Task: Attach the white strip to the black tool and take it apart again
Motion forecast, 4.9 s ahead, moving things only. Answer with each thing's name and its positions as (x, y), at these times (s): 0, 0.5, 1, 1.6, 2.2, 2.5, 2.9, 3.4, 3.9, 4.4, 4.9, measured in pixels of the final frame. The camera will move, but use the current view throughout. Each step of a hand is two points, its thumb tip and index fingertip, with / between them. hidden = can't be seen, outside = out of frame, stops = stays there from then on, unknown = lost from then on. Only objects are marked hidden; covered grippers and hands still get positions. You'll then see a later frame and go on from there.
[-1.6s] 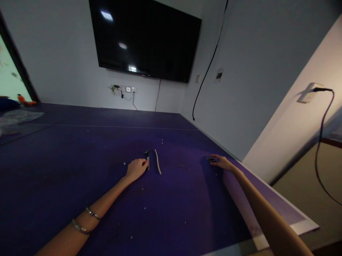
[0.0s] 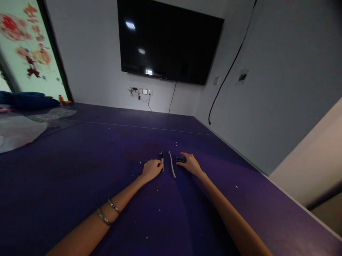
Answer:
left hand: (163, 163)/(161, 168) (162, 163)/(161, 168) (162, 163)/(161, 168) (162, 163)/(160, 168) (162, 163)/(160, 167) (162, 163)/(160, 168) (162, 163)/(160, 168) (162, 163)/(160, 168) (161, 160)/(159, 166) (147, 156)/(145, 152) (147, 156)/(146, 152)
right hand: (177, 163)/(180, 154) (180, 164)/(181, 155) (180, 164)/(179, 156) (176, 166)/(180, 171) (172, 169)/(176, 175) (182, 162)/(181, 156) (180, 164)/(178, 154) (180, 164)/(178, 155) (188, 160)/(186, 153) (187, 162)/(185, 158) (188, 162)/(183, 157)

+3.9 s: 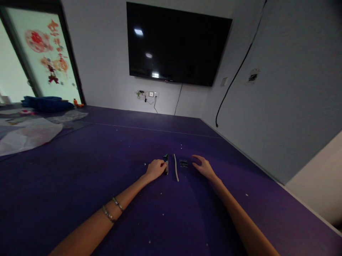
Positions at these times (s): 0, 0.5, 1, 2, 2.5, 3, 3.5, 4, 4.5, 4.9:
black and silver razor handle: (167, 164) (167, 165) (167, 165) (167, 165) (167, 165) (167, 166) (164, 160) (153, 159) stops
small black razor head: (166, 156) (165, 156) (165, 156) (165, 156) (165, 156) (166, 155) (166, 153) (158, 155) stops
left hand: (165, 163)/(163, 169) (152, 158)/(150, 153) (152, 158)/(151, 154) (152, 158)/(151, 154) (157, 156)/(156, 156) (169, 160)/(167, 159) (166, 153)/(166, 158) (157, 153)/(158, 158) unknown

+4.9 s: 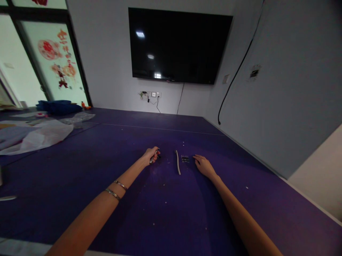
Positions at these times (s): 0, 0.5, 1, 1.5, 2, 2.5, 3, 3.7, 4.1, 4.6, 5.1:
black and silver razor handle: (155, 155) (168, 146) (170, 147) (170, 148) (173, 148) stops
white curved strip: (178, 162) (178, 162) (178, 162) (178, 163) (184, 149) (187, 142) (187, 143) (188, 143) stops
left hand: (158, 148)/(159, 153) (171, 142)/(170, 144) (174, 147)/(169, 146) (175, 148)/(170, 146) (178, 149)/(173, 148) stops
right hand: (196, 160)/(193, 157) (196, 160)/(193, 157) (197, 159)/(194, 156) (176, 161)/(181, 165) (186, 152)/(186, 158) (198, 145)/(194, 143) (197, 145)/(194, 142) (198, 145)/(195, 143) (199, 145)/(195, 143) stops

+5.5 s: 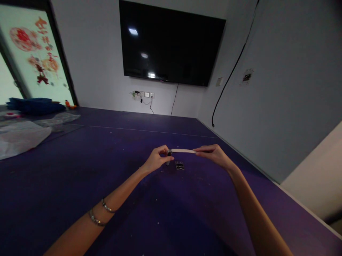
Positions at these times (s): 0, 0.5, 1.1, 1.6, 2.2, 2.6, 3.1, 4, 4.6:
black and silver razor handle: (169, 156) (169, 157) (169, 158) (169, 158) (167, 156) (162, 150) (165, 151) (168, 153) (169, 154)
white curved strip: (186, 151) (186, 150) (185, 151) (182, 151) (195, 131) (186, 155) (178, 160) (178, 164) (178, 165)
left hand: (174, 158)/(169, 157) (174, 158)/(168, 156) (174, 160)/(168, 158) (175, 160)/(170, 158) (173, 155)/(166, 155) (167, 150)/(165, 152) (166, 151)/(168, 154) (170, 155)/(170, 156) (173, 156)/(171, 157)
right hand: (197, 154)/(193, 151) (197, 153)/(193, 150) (196, 154)/(192, 151) (195, 153)/(190, 150) (202, 142)/(198, 136) (186, 160)/(185, 157) (179, 169)/(178, 161) (178, 172)/(178, 163) (176, 174)/(177, 164)

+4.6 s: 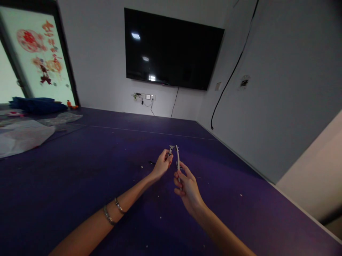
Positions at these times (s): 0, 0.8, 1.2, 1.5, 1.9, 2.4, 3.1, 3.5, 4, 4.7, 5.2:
white curved strip: (178, 163) (179, 157) (193, 146) (186, 151) (184, 153) (182, 153) (184, 153) (189, 150) (175, 160) stops
left hand: (174, 155)/(172, 156) (173, 154)/(173, 156) (170, 151)/(173, 154) (171, 152)/(172, 158) (172, 152)/(173, 159) (173, 154)/(177, 163) (174, 154)/(177, 163) (173, 151)/(175, 159) (171, 153)/(171, 159) (173, 156)/(171, 162) (175, 158)/(172, 162)
right hand: (177, 172)/(178, 163) (180, 167)/(178, 161) (196, 146)/(197, 159) (191, 151)/(193, 163) (188, 153)/(190, 165) (187, 154)/(188, 165) (188, 154)/(189, 166) (192, 152)/(189, 162) (176, 164)/(174, 171) stops

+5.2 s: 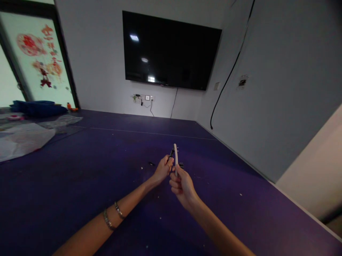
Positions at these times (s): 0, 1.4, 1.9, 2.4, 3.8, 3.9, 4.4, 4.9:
white curved strip: (176, 159) (176, 168) (180, 160) (181, 153) (183, 157) (182, 155) stops
right hand: (176, 166)/(175, 174) (177, 171)/(176, 180) (178, 167)/(176, 170) (183, 152)/(187, 161) (184, 155)/(189, 164) (183, 154)/(187, 163) stops

